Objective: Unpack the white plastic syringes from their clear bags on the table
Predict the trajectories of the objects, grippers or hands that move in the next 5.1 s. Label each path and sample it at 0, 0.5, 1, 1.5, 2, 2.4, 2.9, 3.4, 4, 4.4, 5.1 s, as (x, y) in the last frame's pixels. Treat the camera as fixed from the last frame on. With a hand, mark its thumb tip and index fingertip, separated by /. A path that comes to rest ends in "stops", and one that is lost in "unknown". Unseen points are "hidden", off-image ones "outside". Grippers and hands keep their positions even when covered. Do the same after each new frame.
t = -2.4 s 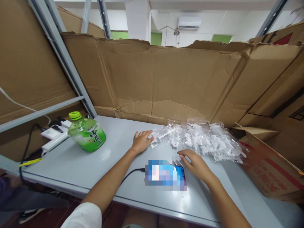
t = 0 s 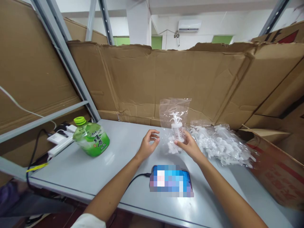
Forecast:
clear syringe barrel: (178, 131) (181, 148) (181, 145) (183, 153) (182, 154) (173, 147) (140, 137) (140, 142) (138, 142) stops
clear plastic bag: (174, 123) (173, 142) (174, 140) (179, 155) (178, 155) (181, 154) (186, 149) (186, 150) (177, 149) (173, 144) (168, 146)
white syringe plunger with collar: (176, 120) (171, 142) (171, 140) (168, 151) (167, 154) (159, 142) (128, 143) (131, 149) stops
small white plastic tips: (172, 148) (185, 161) (190, 160) (198, 169) (197, 169) (198, 170) (204, 169) (204, 169) (195, 169) (186, 161) (178, 158)
left hand: (158, 138)/(157, 134) (159, 136)/(162, 125) (157, 133)/(158, 135) (159, 149)/(165, 148) (160, 158)/(165, 153) (154, 143)/(157, 142) (127, 147)/(126, 144) (130, 153)/(129, 152) (158, 143)/(158, 136) (162, 134)/(160, 135) (152, 130)/(152, 132)
right hand: (175, 141)/(178, 129) (182, 155)/(178, 141) (186, 153)/(180, 140) (191, 162)/(180, 149) unknown

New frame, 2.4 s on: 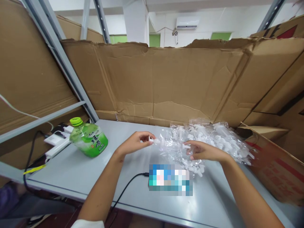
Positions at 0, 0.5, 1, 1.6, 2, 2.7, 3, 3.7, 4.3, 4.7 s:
clear syringe barrel: (171, 146) (138, 137) (138, 142) (137, 141) stops
clear plastic bag: (180, 153) (185, 148) (185, 148) (175, 148) (171, 143) (167, 145) (170, 145) (181, 136) (176, 124) (172, 117)
white syringe plunger with collar: (157, 141) (127, 143) (130, 149) (127, 149) stops
small white plastic tips: (197, 168) (203, 167) (203, 167) (194, 167) (184, 159) (176, 157) (181, 152) (178, 143) (161, 141) (161, 140)
left hand: (153, 143)/(155, 142) (125, 147)/(124, 144) (128, 153)/(128, 152) (156, 142)/(157, 136) (161, 133)/(158, 134) (151, 129)/(150, 131) (153, 133)/(153, 135) (160, 151)/(161, 142) (159, 147)/(161, 139) (159, 144)/(160, 136)
right hand: (191, 158)/(183, 146) (199, 156)/(192, 145) (199, 157)/(192, 145) (189, 157)/(183, 145) (189, 155)/(184, 140) (189, 160)/(188, 162) (189, 148)/(192, 153) (197, 129)/(196, 124) (189, 116)/(188, 113) (183, 111)/(189, 106)

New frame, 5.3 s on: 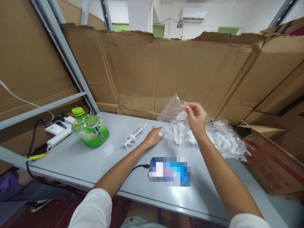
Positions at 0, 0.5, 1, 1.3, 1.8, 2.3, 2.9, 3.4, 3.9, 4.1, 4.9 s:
clear plastic bag: (173, 112) (170, 110) (171, 112) (181, 107) (200, 110) (207, 118) (195, 123) (188, 118) (184, 121) (187, 122) (187, 119)
left hand: (162, 137)/(163, 128) (162, 137)/(162, 129) (164, 138)/(162, 129) (163, 137)/(163, 129) (169, 139)/(163, 126) (169, 135)/(169, 126) (189, 117)/(187, 113) (178, 105)/(179, 106) (169, 101)/(170, 102) (173, 110)/(170, 109) (169, 122)/(167, 128)
right hand: (187, 106)/(186, 106) (183, 106)/(180, 104) (185, 106)/(185, 102) (202, 103)/(203, 97) (232, 109)/(238, 105) (236, 119)/(244, 113) (207, 122)/(212, 118) (206, 117)/(206, 119) (193, 130)/(190, 126) (193, 127)/(191, 130) (203, 119)/(196, 123)

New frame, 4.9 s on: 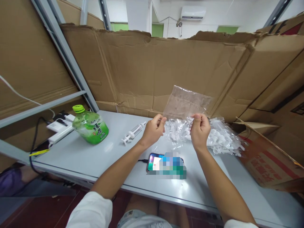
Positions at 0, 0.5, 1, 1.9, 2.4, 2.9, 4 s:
clear plastic bag: (182, 115) (172, 112) (176, 114) (126, 113) (129, 116) (129, 116) (128, 127)
white syringe plunger with collar: (128, 138) (128, 138) (128, 138) (128, 138) (128, 138) (129, 138) (135, 142)
left hand: (166, 118)/(164, 124) (159, 113)/(158, 119) (161, 125)/(160, 131) (119, 118)/(117, 119) (129, 119)/(127, 114) (129, 127)/(128, 124) (135, 132)/(134, 136)
right hand: (197, 115)/(192, 119) (188, 120)/(182, 123) (182, 124)/(180, 130) (191, 132)/(189, 128) (189, 139)/(186, 135) (189, 141)/(185, 141) (186, 143)/(183, 143)

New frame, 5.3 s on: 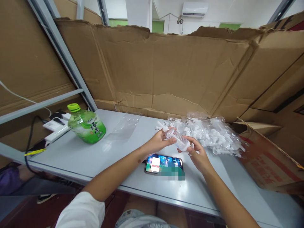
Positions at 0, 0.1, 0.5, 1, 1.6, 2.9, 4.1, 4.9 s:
clear syringe barrel: (177, 139) (177, 139) (179, 136) (187, 137) (186, 140) (186, 153) (182, 149) (180, 149)
white syringe plunger with collar: (190, 148) (190, 148) (195, 140) (205, 139) (203, 143) (207, 148) (199, 146) (199, 148)
white syringe nozzle cap: (167, 132) (163, 128) (161, 133) (172, 136) hidden (172, 154) (169, 150) (165, 150)
left hand: (178, 139)/(177, 130) (171, 131)/(171, 126) (167, 135)/(165, 132) (176, 139)/(177, 135) (173, 138)/(171, 137) (178, 159)/(171, 164) (171, 150)/(165, 160) (168, 142)/(164, 158)
right hand: (188, 146)/(183, 137) (189, 146)/(184, 138) (204, 140)/(193, 132) (208, 141)/(197, 133) (197, 143)/(194, 138) (203, 155)/(192, 143) (197, 150)/(188, 142) (195, 153)/(187, 142)

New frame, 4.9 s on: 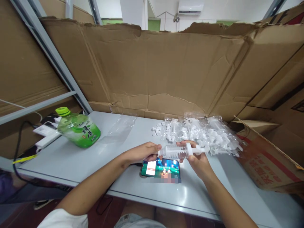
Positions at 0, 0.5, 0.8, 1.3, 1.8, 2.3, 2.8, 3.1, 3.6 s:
clear syringe barrel: (175, 152) (180, 143) (182, 140) (182, 141) (179, 142) (181, 144) (186, 142) (186, 144) (183, 145)
white syringe plunger with collar: (194, 150) (196, 146) (197, 142) (196, 139) (179, 127) (178, 128) (181, 126) (165, 111) (144, 111)
white syringe nozzle cap: (160, 153) (160, 145) (155, 133) hidden hidden hidden hidden hidden hidden
left hand: (163, 145)/(159, 161) (162, 138)/(158, 153) (155, 137)/(157, 136) (160, 134)/(164, 129) (186, 147)/(181, 129) (186, 133)/(186, 128) (192, 131)/(189, 125) (175, 113)/(173, 110) (151, 108)/(148, 110)
right hand: (190, 156)/(182, 143) (190, 147)/(186, 140) (192, 142)/(190, 136) (190, 144)/(191, 136) (187, 150)/(186, 134) (185, 151)/(178, 150) (185, 148)/(182, 143) (185, 148)/(181, 144) (183, 149)/(179, 145)

